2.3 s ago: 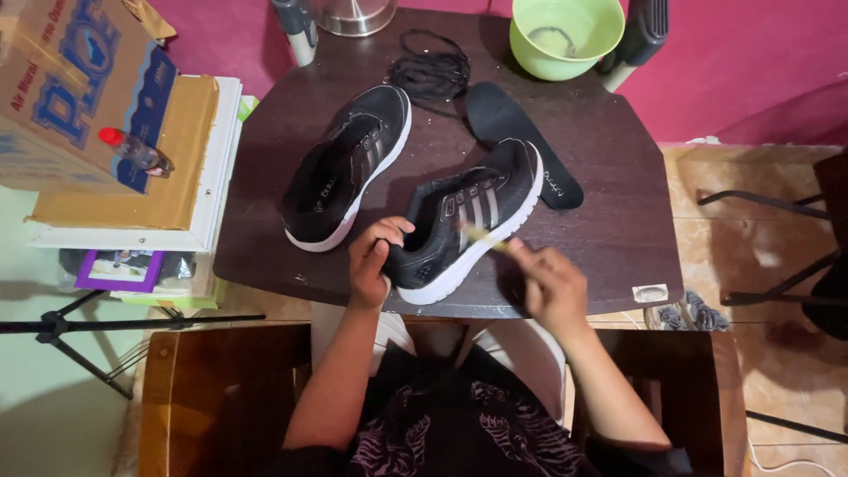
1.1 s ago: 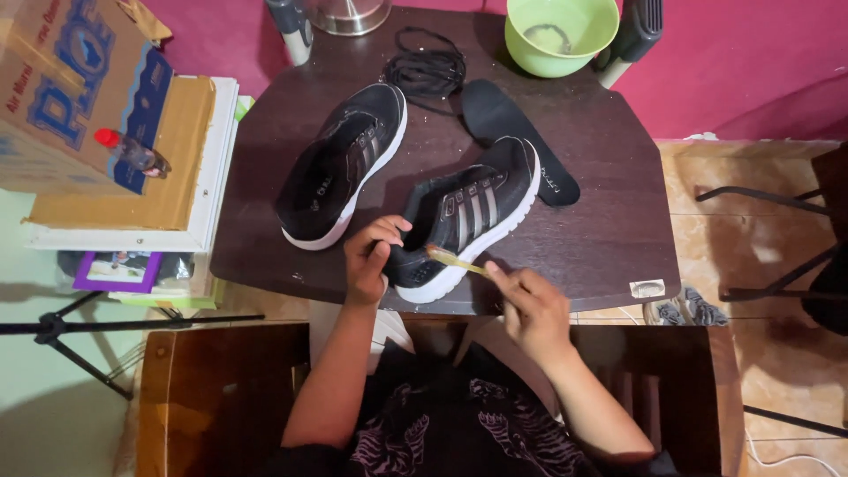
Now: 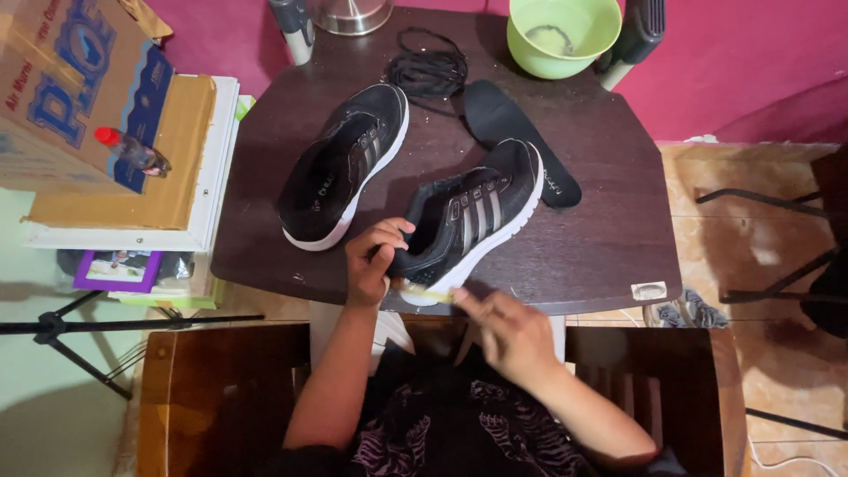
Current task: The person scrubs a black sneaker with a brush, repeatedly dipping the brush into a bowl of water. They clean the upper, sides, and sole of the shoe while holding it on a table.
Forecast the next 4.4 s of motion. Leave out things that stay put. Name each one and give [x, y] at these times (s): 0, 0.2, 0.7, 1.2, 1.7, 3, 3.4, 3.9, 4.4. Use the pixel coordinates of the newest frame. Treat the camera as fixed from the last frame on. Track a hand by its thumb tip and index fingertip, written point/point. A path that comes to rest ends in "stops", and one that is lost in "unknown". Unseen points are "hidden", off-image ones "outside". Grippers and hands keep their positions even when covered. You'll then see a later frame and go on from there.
yellow toothbrush: [444, 297] [443, 305] [454, 301] [461, 287] [467, 280] [513, 248] [487, 255] [498, 221] [484, 246]
right hand: [491, 312]/[467, 293] [487, 314]/[464, 299] [502, 309]/[480, 293] [504, 293]/[484, 283] [513, 293]/[496, 289] [542, 262]/[523, 253] [527, 250]/[500, 247] [533, 250]/[508, 241] [528, 274]/[495, 251]

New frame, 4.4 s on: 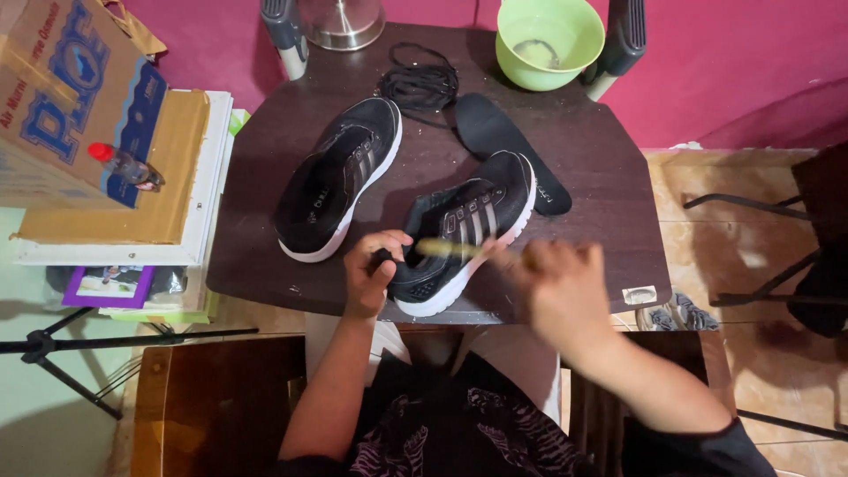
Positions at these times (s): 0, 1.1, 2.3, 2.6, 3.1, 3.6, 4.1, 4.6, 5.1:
black sneaker with white sole, no insole: [464, 233] [462, 209] [463, 215] [460, 216] [465, 217] [464, 218] [466, 216] [457, 207] [459, 209]
yellow toothbrush: [480, 252] [468, 312] [586, 55] [599, 30] [587, 51] [586, 60] [584, 56] [567, 184] [487, 267]
left hand: [390, 262]/[400, 256] [466, 287]/[419, 252] [425, 281]/[436, 255] [423, 283]/[436, 256] [425, 280]/[437, 258] [429, 285]/[435, 259] [432, 288]/[436, 259] [406, 276]/[409, 251] [415, 280]/[412, 257]
right hand: [523, 278]/[491, 257] [508, 348]/[490, 308] [600, 61]/[596, 59] [609, 54]/[602, 50] [601, 84]/[593, 54] [599, 96]/[594, 59] [593, 94]/[591, 61] [569, 211]/[565, 182] [504, 320]/[491, 287]

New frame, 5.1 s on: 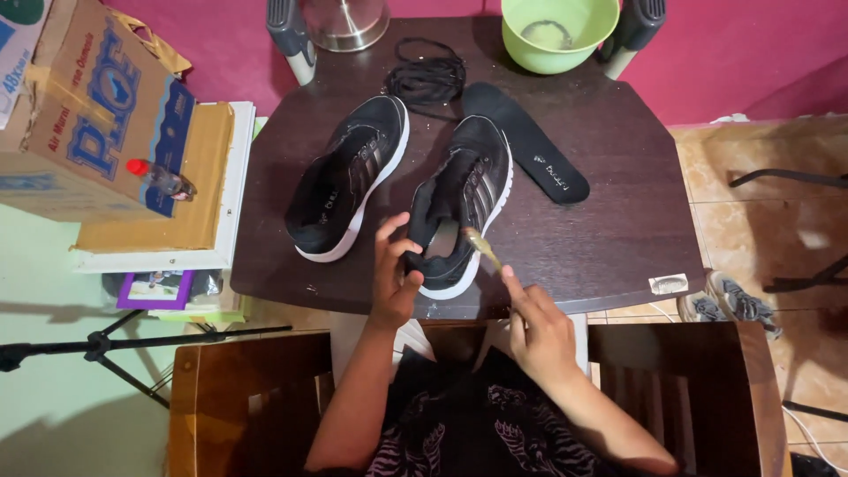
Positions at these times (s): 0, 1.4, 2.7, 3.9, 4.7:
black sneaker with white sole, no insole: [461, 204] [454, 187] [457, 188] [488, 196] [478, 205]
yellow toothbrush: [496, 262] [467, 289] [471, 302] [511, 286] [539, 270]
left hand: [418, 278]/[417, 255] [418, 267]/[414, 257] [423, 262]/[425, 251] [471, 240]/[468, 231] [470, 231]/[465, 220]
right hand: [515, 315]/[500, 282] [501, 311]/[483, 289] [500, 321]/[482, 303] [543, 309]/[529, 290] [569, 292]/[555, 276]

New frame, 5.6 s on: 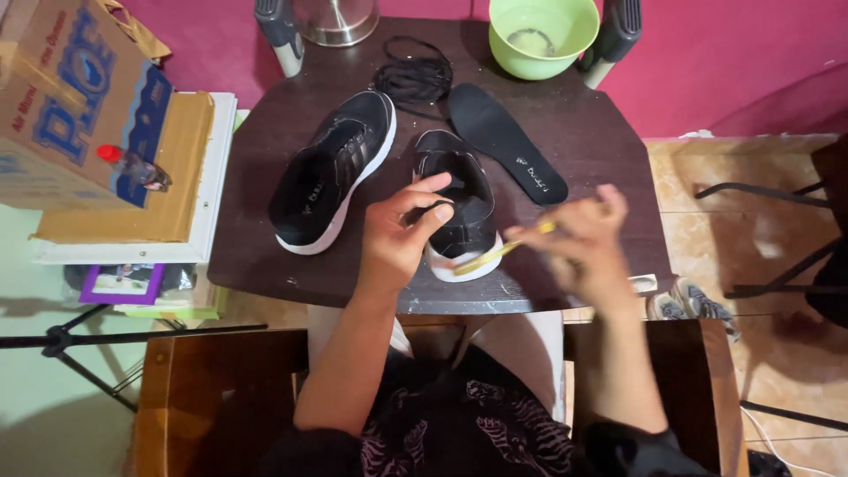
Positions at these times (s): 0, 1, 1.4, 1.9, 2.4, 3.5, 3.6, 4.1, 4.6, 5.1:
black sneaker with white sole, no insole: [458, 203] [450, 202] [438, 207] [440, 204] [435, 215] [430, 221] [433, 223] [445, 220] stops
yellow toothbrush: [504, 249] [480, 251] [498, 227] [458, 267] [463, 277] [441, 270] [473, 236] [474, 266] [502, 264] [526, 208]
left hand: [452, 208]/[452, 202] [427, 217]/[428, 208] [390, 234]/[394, 231] [398, 243]/[399, 239] [361, 246]/[371, 244] [347, 245]/[364, 246] [357, 248]/[373, 247] [395, 268]/[401, 261] [414, 273]/[417, 268] [415, 274]/[418, 267]
right hand: [549, 236]/[521, 238] [525, 239]/[499, 236] [510, 259]/[494, 254] [486, 290]/[475, 285] [498, 264]/[480, 263] [479, 279]/[471, 283] [492, 271]/[480, 262] [497, 300]/[485, 280] [522, 297]/[507, 281] [551, 251]/[533, 234]

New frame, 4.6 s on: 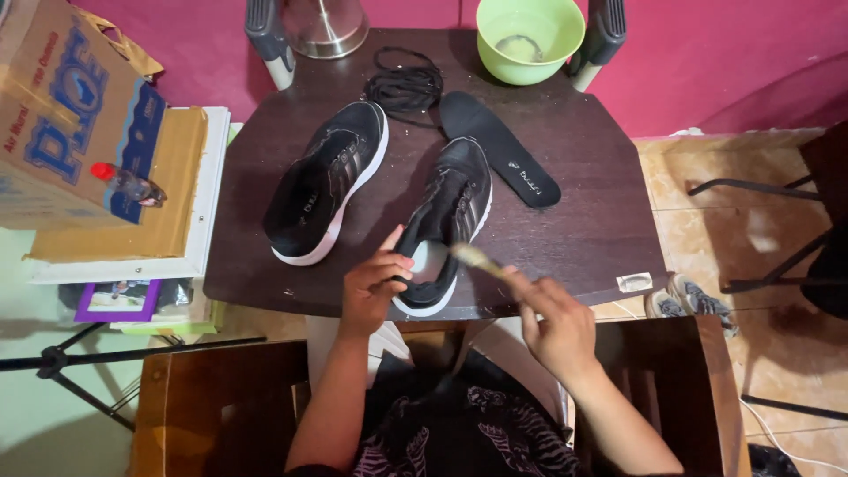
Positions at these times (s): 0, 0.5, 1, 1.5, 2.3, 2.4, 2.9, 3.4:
black sneaker with white sole, no insole: [445, 225] [443, 224] [443, 226] [441, 226] [436, 226] [438, 228] [445, 232] [441, 242]
yellow toothbrush: [497, 270] [518, 214] [528, 216] [496, 241] [508, 234] [517, 248] [574, 205] [586, 34]
left hand: [409, 282]/[412, 277] [410, 283]/[413, 276] [400, 277]/[405, 271] [389, 267]/[394, 261] [438, 299]/[436, 287] [437, 301]/[433, 286] [477, 324]/[458, 270] [422, 271]/[394, 241]
right hand: [517, 303]/[502, 287] [544, 256]/[526, 239] [547, 254]/[534, 236] [519, 265]/[507, 254] [527, 261]/[515, 244] [529, 270]/[518, 252] [572, 246]/[576, 208] [604, 60]/[584, 50]

